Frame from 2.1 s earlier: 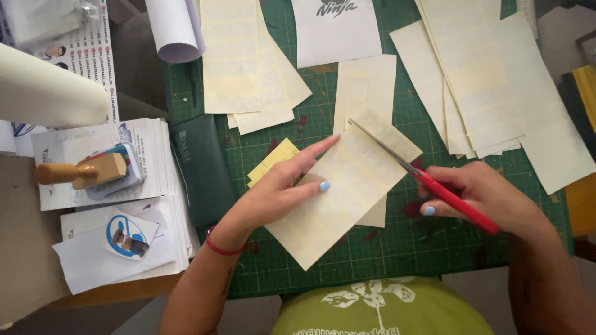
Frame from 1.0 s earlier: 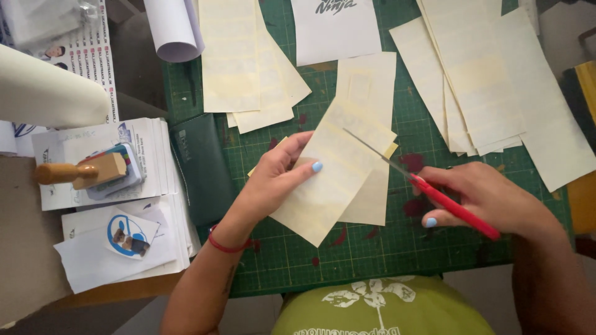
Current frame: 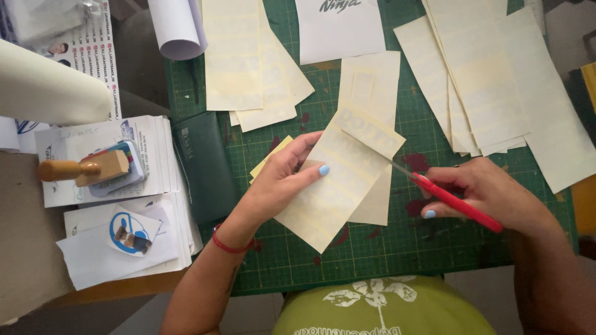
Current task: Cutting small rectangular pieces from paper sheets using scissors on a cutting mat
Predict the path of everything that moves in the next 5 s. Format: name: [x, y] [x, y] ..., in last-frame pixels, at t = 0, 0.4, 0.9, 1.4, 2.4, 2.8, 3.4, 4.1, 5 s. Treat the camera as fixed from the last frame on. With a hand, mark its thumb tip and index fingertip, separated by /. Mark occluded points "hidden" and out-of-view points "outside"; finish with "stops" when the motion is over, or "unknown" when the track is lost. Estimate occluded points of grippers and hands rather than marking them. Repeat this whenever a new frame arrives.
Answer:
red-handled scissors: [417, 179] [421, 181] [416, 176] [429, 160] [425, 173] [421, 171] [420, 171] [420, 171] [423, 166]
cream sticker sheet: [338, 180] [338, 184] [349, 197] [360, 182] [348, 157] [351, 163] [350, 162] [350, 164] [352, 154]
left hand: [324, 167]/[332, 135] [325, 160]/[322, 177] [338, 172]/[332, 189] [335, 174]/[338, 179] [318, 154]/[327, 152] [321, 157]/[331, 156] [320, 157]/[330, 155] [320, 157]/[329, 154] [261, 130]/[210, 83]
right hand: [426, 215]/[422, 201] [428, 216]/[423, 202] [423, 213]/[428, 204] [433, 194]/[426, 183] [428, 213]/[435, 200] [427, 209]/[419, 191] [425, 206]/[421, 193] [423, 208]/[433, 200] [422, 200]/[435, 200]

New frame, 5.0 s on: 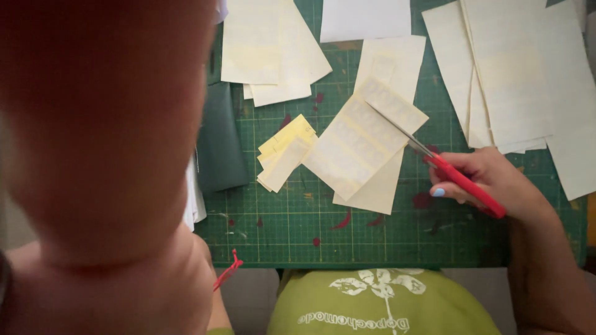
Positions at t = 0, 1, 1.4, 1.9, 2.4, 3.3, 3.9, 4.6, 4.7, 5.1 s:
red-handled scissors: [435, 159] [439, 164] [423, 163] [425, 160] [428, 151] [437, 170] [423, 163] stops
cream sticker sheet: [363, 140] [364, 149] [363, 163] [368, 159] [367, 151] [350, 119] [363, 133] [363, 136] [363, 135] [376, 156]
left hand: [274, 99]/[227, 43] [343, 128]/[336, 151] [347, 139]/[342, 160] [348, 136]/[348, 153] [342, 140]/[341, 151] [324, 117]/[328, 125] [333, 125]/[340, 130] [335, 128]/[340, 135] [336, 128]/[342, 136] [348, 139]/[343, 158]
right hand: [430, 193]/[443, 195] [437, 200]/[437, 194] [421, 198]/[423, 194] [425, 194]/[426, 191] [425, 186]/[433, 186] [431, 210]/[428, 192] [421, 203]/[420, 186] [424, 201]/[434, 195] [425, 201]/[435, 195] [419, 201]/[427, 195]

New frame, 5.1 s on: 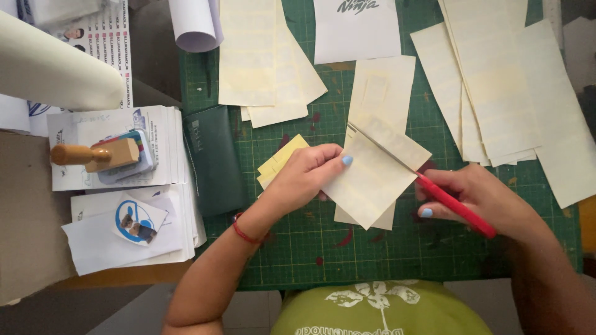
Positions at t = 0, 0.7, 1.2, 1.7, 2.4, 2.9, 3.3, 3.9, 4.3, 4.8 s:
red-handled scissors: [422, 178] [428, 172] [429, 165] [446, 173] [423, 177] [422, 179] [425, 180] [427, 179] [420, 179] [417, 177]
cream sticker sheet: [374, 174] [377, 168] [373, 163] [359, 127] [368, 145] [368, 146] [369, 147] [372, 145] [378, 162] [377, 161]
left hand: [347, 159]/[342, 177] [343, 156]/[345, 165] [342, 157]/[341, 168] [322, 132]/[325, 145] [334, 145]/[337, 155] [335, 146]/[338, 155] [335, 147]/[338, 156] [335, 140]/[343, 151] [344, 153]/[344, 168] [343, 151]/[344, 166]
right hand: [419, 215]/[426, 208] [427, 208]/[433, 206] [428, 198]/[426, 192] [443, 211]/[433, 200] [425, 219]/[429, 203] [426, 218]/[430, 205] [428, 217]/[431, 209] [429, 217]/[439, 214] [421, 217]/[423, 212] [421, 213]/[422, 206]

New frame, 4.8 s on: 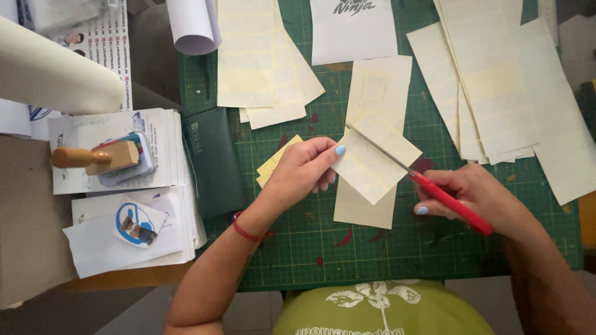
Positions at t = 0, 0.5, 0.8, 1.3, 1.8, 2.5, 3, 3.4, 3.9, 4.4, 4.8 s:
red-handled scissors: [415, 176] [416, 170] [425, 165] [423, 181] [432, 185] [457, 192] [475, 177] [413, 194] [405, 187] stops
cream sticker sheet: [374, 160] [373, 153] [364, 144] [350, 125] [349, 124] [345, 116] [358, 133] [355, 134] [359, 141] stops
left hand: [340, 151]/[342, 166] [339, 149]/[335, 169] [333, 140]/[336, 156] [321, 127]/[321, 150] [319, 130]/[340, 125] [312, 122]/[327, 124] [323, 131]/[337, 129] [322, 130]/[326, 154] [328, 134]/[327, 162] [327, 134]/[330, 158] [328, 134]/[331, 159]
right hand: [419, 211]/[421, 205] [418, 202]/[422, 199] [426, 201]/[425, 198] [421, 221]/[416, 202] [463, 212]/[421, 228] [494, 225]/[450, 238] [470, 210]/[447, 203] [411, 238]/[421, 216] [407, 228]/[401, 205] stops

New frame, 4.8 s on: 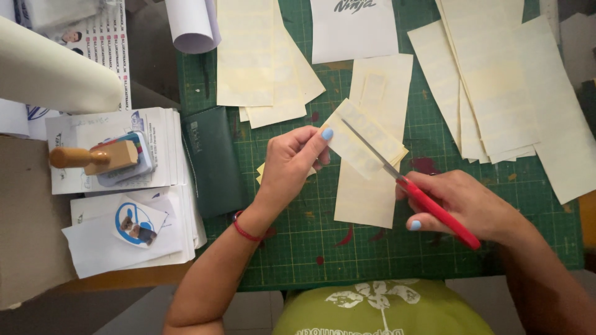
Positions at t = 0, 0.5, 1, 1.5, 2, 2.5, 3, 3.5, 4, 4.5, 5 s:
red-handled scissors: [404, 182] [406, 182] [408, 183] [406, 184] [405, 181] [401, 179] [423, 177] [443, 176] [460, 180] [470, 184] [466, 185]
cream sticker sheet: [360, 140] [361, 139] [357, 144] [369, 165] [369, 165] [365, 166] [355, 185] [276, 193] hidden hidden hidden
small cream paper strip: hidden hidden hidden hidden hidden [367, 154] [367, 154] [367, 154] [367, 154] [379, 156] [380, 162]
left hand: [328, 133]/[331, 158] [328, 133]/[333, 156] [328, 133]/[330, 158] [344, 146]/[342, 173] [345, 146]/[342, 173] [340, 149]/[339, 164] [338, 161]/[338, 170] [271, 170]/[260, 172] [324, 136]/[355, 123] [350, 137]/[379, 129] [347, 135]/[362, 149]
right hand: [406, 224]/[401, 205] [407, 218]/[402, 208] [407, 220]/[413, 213] [405, 219]/[404, 213] [407, 217]/[408, 209] [403, 212]/[407, 204] [430, 212]/[417, 214] [448, 198]/[423, 208] [463, 202]/[434, 210] [474, 207]/[442, 213] [472, 209]/[440, 214]

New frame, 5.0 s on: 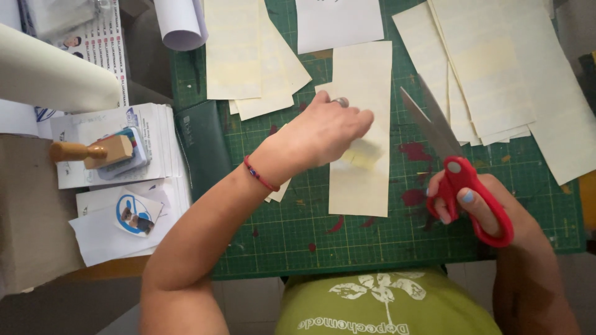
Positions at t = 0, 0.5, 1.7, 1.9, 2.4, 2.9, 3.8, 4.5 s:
red-handled scissors: [453, 167] [450, 167] [435, 171] [427, 177] [426, 178] [437, 168] [455, 177] [444, 172]
small cream paper strip: [363, 147] [295, 116] [292, 172] [292, 172] [292, 172] [292, 172] hidden hidden
small cream paper strip: [323, 89] [323, 89] [325, 132] [340, 135] [346, 146] [330, 102] hidden hidden
small yellow paper strip: [359, 158] [359, 158] [359, 158] [359, 158] [359, 158] [359, 158] [366, 134] [283, 150]
left hand: [335, 123]/[349, 136] [292, 133]/[290, 112] [313, 98]/[322, 105] [322, 108]/[318, 118] [323, 113]/[336, 116] [306, 96]/[319, 94] [338, 129]/[347, 137] [279, 154]/[278, 130]
right hand: [458, 190]/[430, 199] [453, 191]/[426, 199] [440, 191]/[419, 205] [433, 199]/[424, 216] [434, 199]/[426, 217] [443, 187]/[427, 206] [463, 196]/[438, 213] [450, 192]/[428, 208]

